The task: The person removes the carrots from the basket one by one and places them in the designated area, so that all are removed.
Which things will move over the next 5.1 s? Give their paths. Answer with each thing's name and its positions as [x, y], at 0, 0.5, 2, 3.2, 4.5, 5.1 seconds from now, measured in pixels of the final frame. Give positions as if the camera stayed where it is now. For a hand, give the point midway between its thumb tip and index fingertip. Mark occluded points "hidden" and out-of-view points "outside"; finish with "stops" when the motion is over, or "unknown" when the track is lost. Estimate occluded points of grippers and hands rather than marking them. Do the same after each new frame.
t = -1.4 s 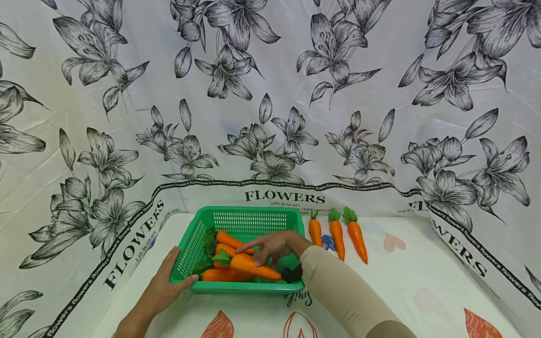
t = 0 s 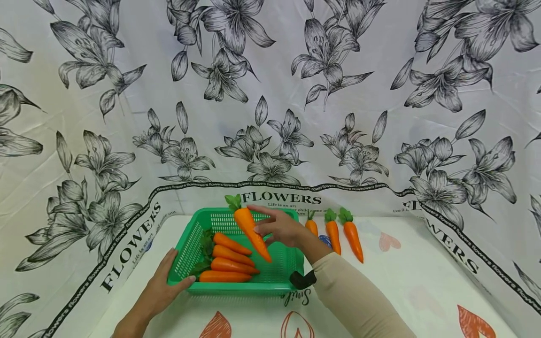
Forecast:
orange toy carrot with green leaves: [251, 232] [259, 234] [302, 233] [347, 222] [379, 218] [380, 225]
right hand: [244, 219] [254, 219] [302, 217] [349, 206] [380, 208] [381, 216]

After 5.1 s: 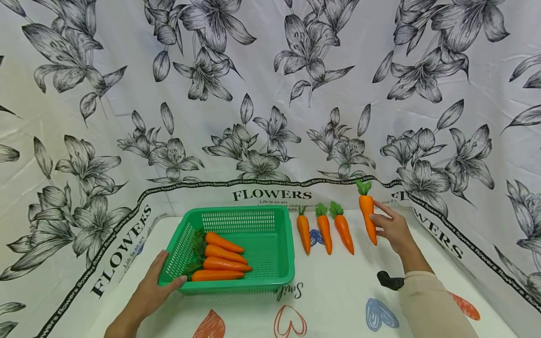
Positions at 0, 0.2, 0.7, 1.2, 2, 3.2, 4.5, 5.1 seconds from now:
orange toy carrot with green leaves: [368, 217] [371, 219] [370, 225] [369, 231] [368, 232] [361, 230] stops
right hand: [369, 208] [370, 211] [368, 218] [365, 226] [363, 229] [372, 222] [386, 214] [385, 214]

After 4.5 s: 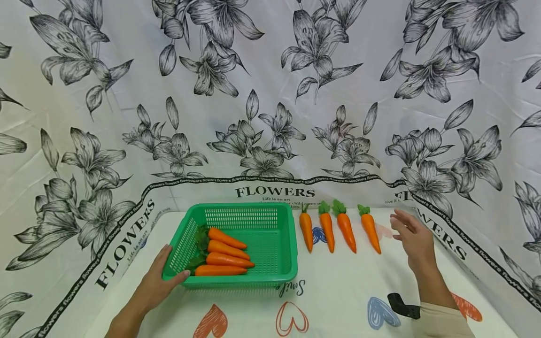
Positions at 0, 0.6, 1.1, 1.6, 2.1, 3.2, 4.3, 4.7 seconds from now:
right hand: [390, 214] [390, 213] [379, 213] [349, 205] [316, 193] [258, 185] [230, 201] [224, 208]

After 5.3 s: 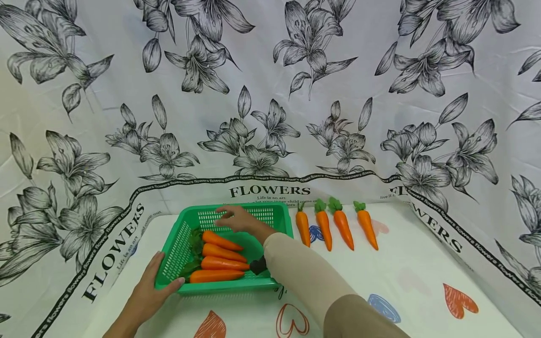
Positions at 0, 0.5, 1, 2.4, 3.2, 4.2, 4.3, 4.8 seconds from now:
orange toy carrot with green leaves: [221, 241] [221, 241] [220, 241] [221, 244] [221, 227] [225, 220] [227, 220] [241, 226]
right hand: [208, 218] [205, 227] [202, 236] [210, 242] [212, 223] [220, 214] [222, 214] [240, 217]

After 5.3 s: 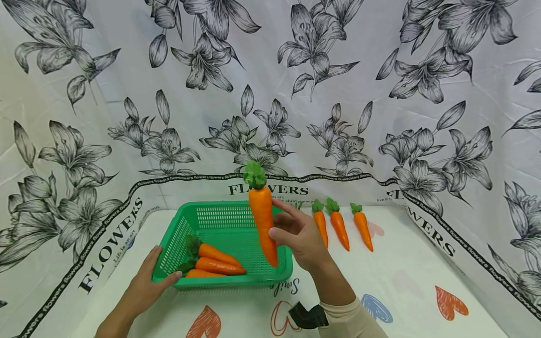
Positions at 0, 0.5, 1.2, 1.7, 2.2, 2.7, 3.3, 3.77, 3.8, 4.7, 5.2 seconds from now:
orange toy carrot with green leaves: [264, 223] [286, 226] [311, 228] [318, 231] [315, 239] [312, 248] [309, 255] [309, 261] [309, 261] [310, 275] [311, 280]
right hand: [264, 216] [288, 218] [313, 221] [319, 225] [315, 232] [310, 241] [308, 249] [306, 255] [306, 256] [305, 268] [305, 274]

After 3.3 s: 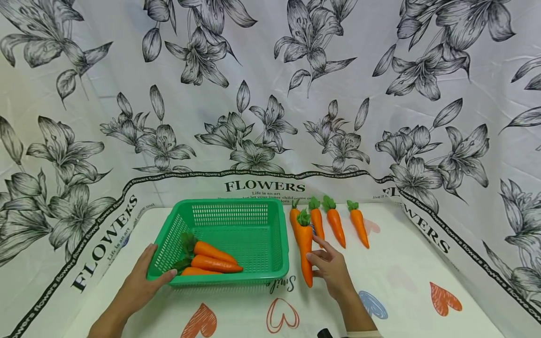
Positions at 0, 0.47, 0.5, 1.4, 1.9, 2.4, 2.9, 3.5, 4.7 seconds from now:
orange toy carrot with green leaves: [305, 253] [305, 259] [305, 259] [306, 272] [307, 278] stops
right hand: [304, 246] [303, 252] [302, 253] [302, 266] [301, 272] [302, 273] [302, 273] [317, 254] [316, 230]

